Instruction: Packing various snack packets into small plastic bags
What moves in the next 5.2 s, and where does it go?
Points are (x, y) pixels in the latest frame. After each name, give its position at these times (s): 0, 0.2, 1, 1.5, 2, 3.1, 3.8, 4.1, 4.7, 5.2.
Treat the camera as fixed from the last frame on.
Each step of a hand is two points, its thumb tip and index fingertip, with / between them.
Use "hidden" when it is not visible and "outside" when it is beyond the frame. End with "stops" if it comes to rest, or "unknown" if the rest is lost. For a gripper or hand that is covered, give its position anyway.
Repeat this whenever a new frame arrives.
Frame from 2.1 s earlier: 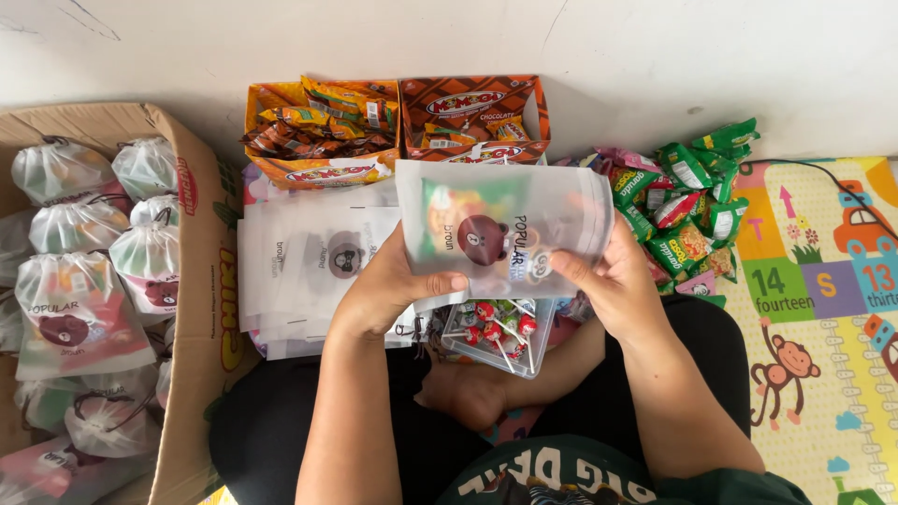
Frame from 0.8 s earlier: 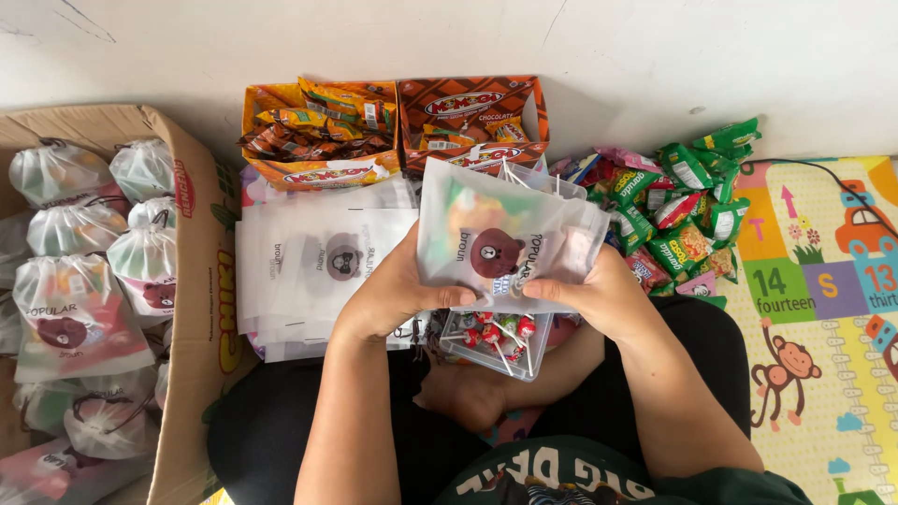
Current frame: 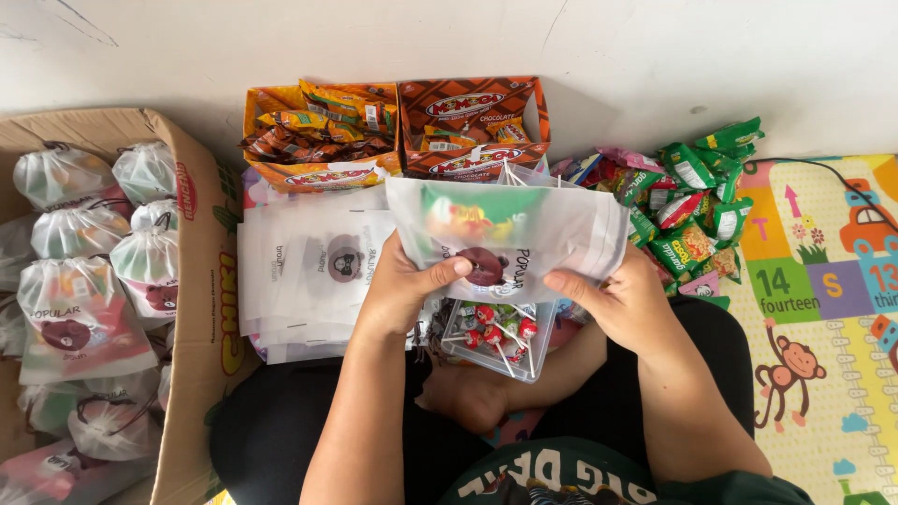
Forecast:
frosted drawstring bag with bear print: (505, 238) (514, 248) (500, 245) (414, 186) (428, 271) (478, 233) (495, 233) (477, 204) (434, 213) (441, 277)
small orange snack packet: hidden hidden hidden (515, 264) (565, 220) (526, 242) hidden hidden (468, 229) (455, 318)
left hand: (476, 271)/(462, 224) (485, 283)/(476, 238) (475, 288)/(463, 230) (359, 230)/(372, 221) (347, 253)/(389, 198) (437, 234)/(440, 227) (463, 251)/(463, 221) (446, 233)/(446, 208) (354, 230)/(387, 202) (367, 257)/(399, 216)
right hand: (551, 276)/(550, 257) (543, 275)/(542, 257) (519, 284)/(534, 255) (537, 240)/(554, 201) (605, 218)/(596, 191) (577, 323)/(537, 258) (550, 251)/(547, 242) (571, 227)/(598, 199) (530, 278)/(538, 274) (527, 276)/(524, 270)

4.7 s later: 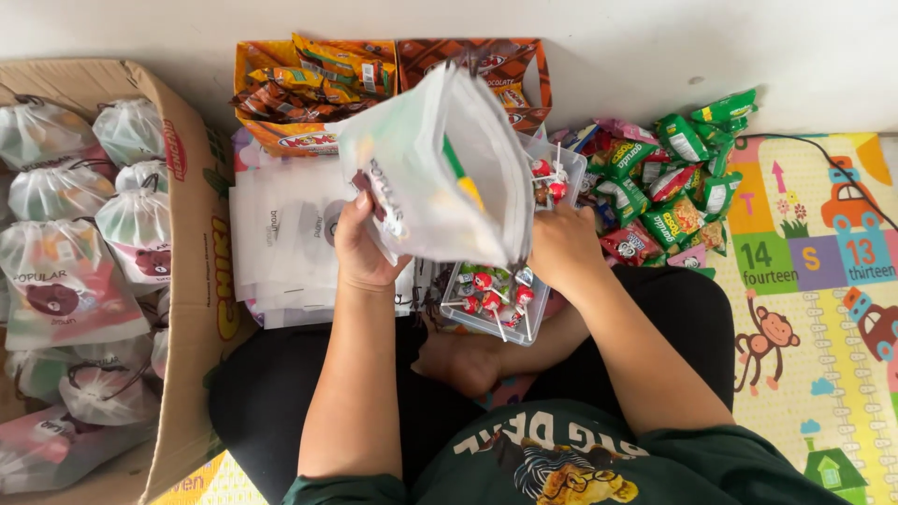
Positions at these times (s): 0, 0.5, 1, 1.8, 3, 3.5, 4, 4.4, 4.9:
frosted drawstring bag with bear print: (435, 175) (441, 240) (459, 212) (464, 206) (508, 149) (574, 153) (573, 170) (540, 207) (517, 238)
small orange snack packet: (470, 191) (455, 279) (499, 240) hidden hidden hidden hidden hidden hidden
green lollipop: hidden hidden hidden hidden (554, 159) (591, 171) (628, 183) (573, 231) hidden
left hand: (354, 190)/(387, 163) (367, 218)/(399, 178) (395, 216)/(409, 193) (403, 210)/(403, 214) (478, 203)/(478, 168) (547, 242)/(539, 186) (537, 256)/(524, 204) (514, 240)/(499, 164) (394, 208)/(437, 200)
right hand: (527, 245)/(535, 242) (525, 243)/(522, 236) (547, 235)/(545, 217) (539, 230)/(551, 243) (566, 204)/(550, 153) (629, 138)/(628, 114) (668, 125)/(640, 130) (606, 190)/(575, 193) (693, 195)/(626, 151)

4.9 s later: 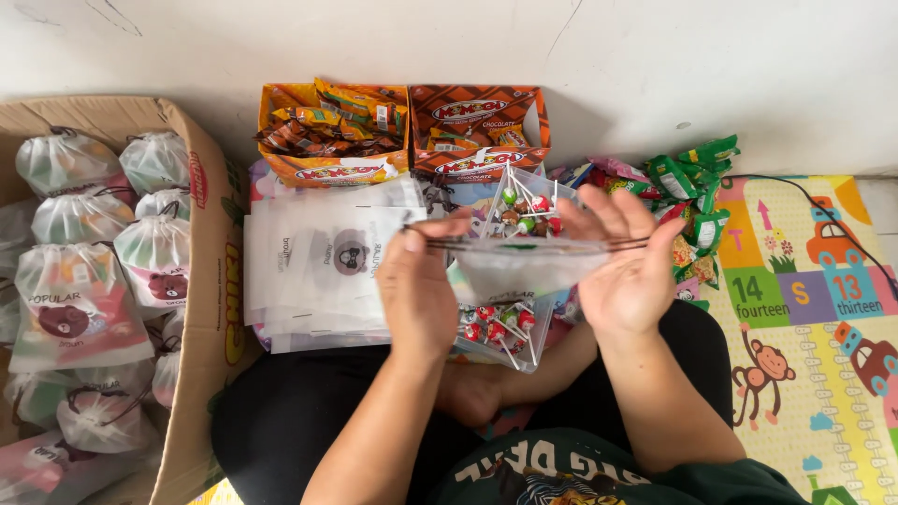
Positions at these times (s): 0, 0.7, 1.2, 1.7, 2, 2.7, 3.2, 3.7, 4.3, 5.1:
frosted drawstring bag with bear print: (522, 267) (510, 251) (532, 257) (524, 245) (525, 227) (536, 219) (534, 220) (529, 225) (524, 225) (521, 219)
green lollipop: hidden hidden (560, 255) (538, 270) (531, 245) hidden hidden hidden hidden hidden
left hand: (408, 237)/(448, 230) (506, 328)/(478, 192) (528, 297)/(490, 226) (474, 207)/(479, 216) (456, 210)/(506, 230) (493, 240)/(497, 235) (475, 237)/(475, 250) (508, 265)/(508, 253) (521, 255)/(518, 263) (529, 250)/(523, 258)
right hand: (683, 230)/(620, 189) (519, 244)/(525, 201) (538, 178)/(540, 155) (571, 266)/(572, 217) (581, 244)/(589, 219) (587, 234)/(594, 232) (584, 247)/(599, 252) (580, 252)/(579, 253) (567, 260)/(583, 262) (547, 254)/(549, 260)

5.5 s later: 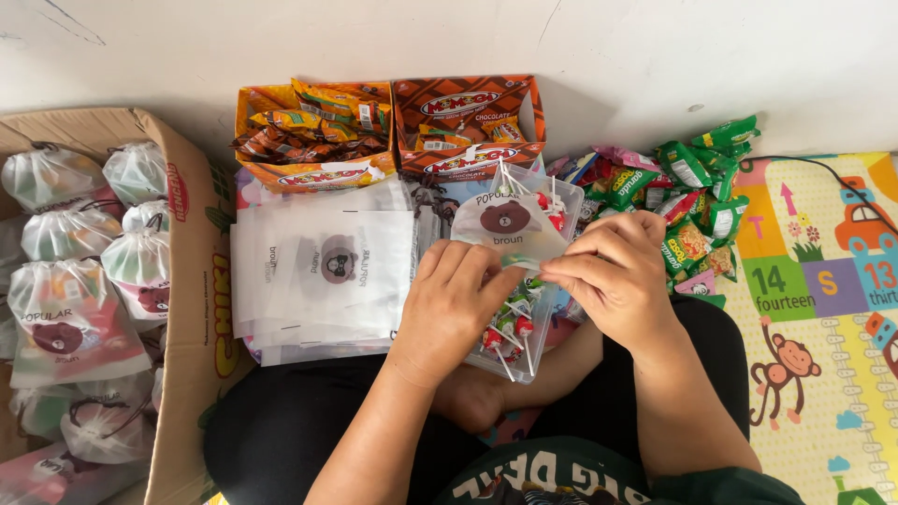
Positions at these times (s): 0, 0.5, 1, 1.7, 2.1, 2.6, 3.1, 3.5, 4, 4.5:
frosted drawstring bag with bear print: (507, 230) (506, 231) (506, 232) (509, 220) (513, 219) (511, 262) (473, 217) (505, 239) (526, 252) (524, 245)
left hand: (507, 263)/(513, 275) (517, 269)/(515, 254) (511, 264)/(510, 275) (453, 246)/(450, 254) (462, 251)/(454, 250) (449, 216)/(489, 226) (502, 256)/(396, 160) (508, 282)/(479, 222) (531, 308)/(502, 237) (502, 311)/(496, 249)
right hand: (542, 265)/(548, 270) (532, 259)/(534, 268) (528, 259)/(532, 270) (582, 244)/(579, 243) (595, 238)/(581, 237) (579, 307)/(566, 300) (546, 257)/(560, 222) (530, 284)/(549, 199) (534, 257)/(561, 195) (547, 222)/(565, 157)

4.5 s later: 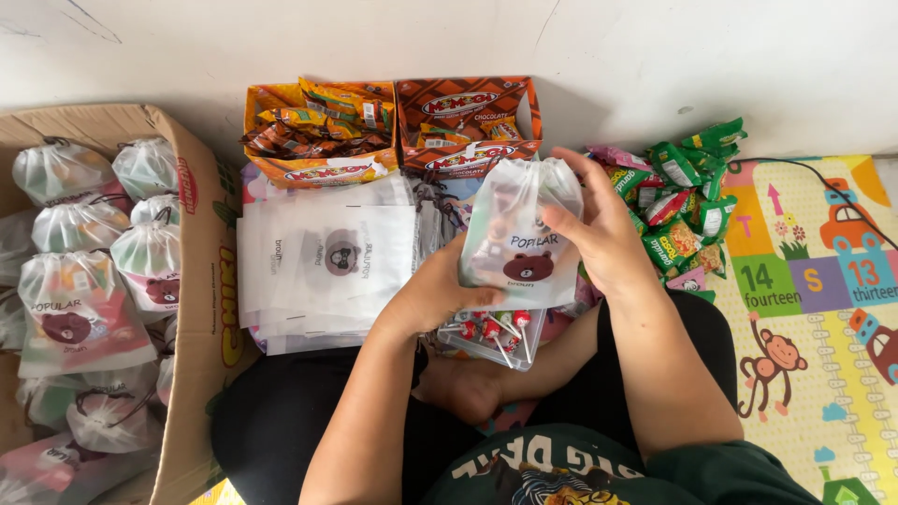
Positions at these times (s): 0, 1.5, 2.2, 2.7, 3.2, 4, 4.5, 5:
frosted drawstring bag with bear print: (522, 234) (483, 209) (507, 227) (518, 243) (527, 279) (549, 316) (264, 277) (119, 305)
left hand: (501, 297)/(495, 239) (495, 276)/(469, 212) (510, 300)/(488, 229) (502, 310)/(489, 244) (499, 318)/(495, 253) (513, 345)/(521, 279) (265, 339)/(262, 294) (142, 348)/(134, 324)
right hand: (544, 212)/(561, 151) (533, 264)/(536, 213) (522, 258)/(540, 191) (522, 270)/(541, 187) (553, 219)/(546, 210) (624, 155)/(611, 145) (609, 196)/(608, 163) (585, 231)/(587, 208)

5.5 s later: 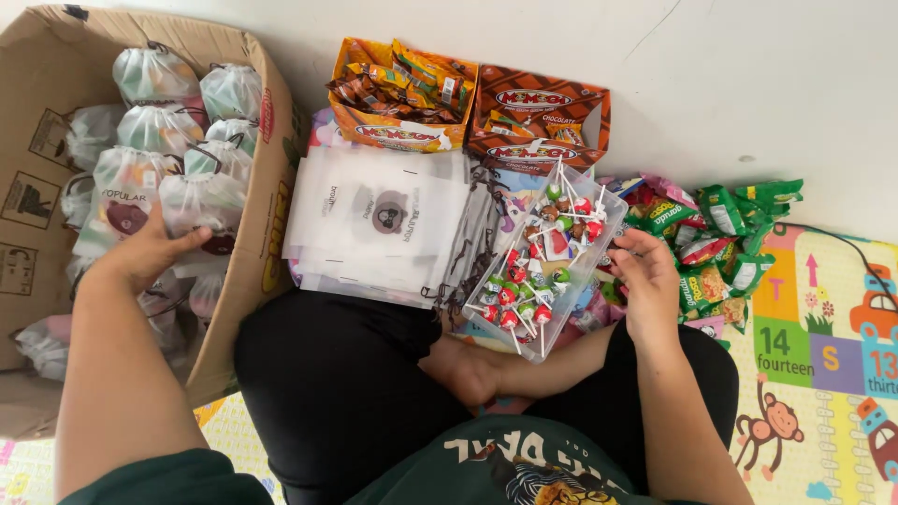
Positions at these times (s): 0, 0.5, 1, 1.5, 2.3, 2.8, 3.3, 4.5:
green Garuda Rosta packet: (703, 288) (703, 288) (696, 286) (730, 232) (563, 240) (634, 196) (578, 192) (574, 191)
left hand: (211, 228)/(174, 192) (206, 234)/(174, 185) (521, 221)/(517, 153) (543, 247)/(550, 203) (554, 262)/(547, 219) (540, 228)/(527, 174) (535, 271)/(545, 233) (532, 269)/(543, 235)
right hand: (620, 252)/(627, 234) (792, 256)/(813, 248) (706, 287)/(729, 274) (703, 244)/(752, 232) (559, 254)/(581, 218) (634, 204)/(655, 192) (577, 198)/(607, 185) (620, 292)/(672, 247)

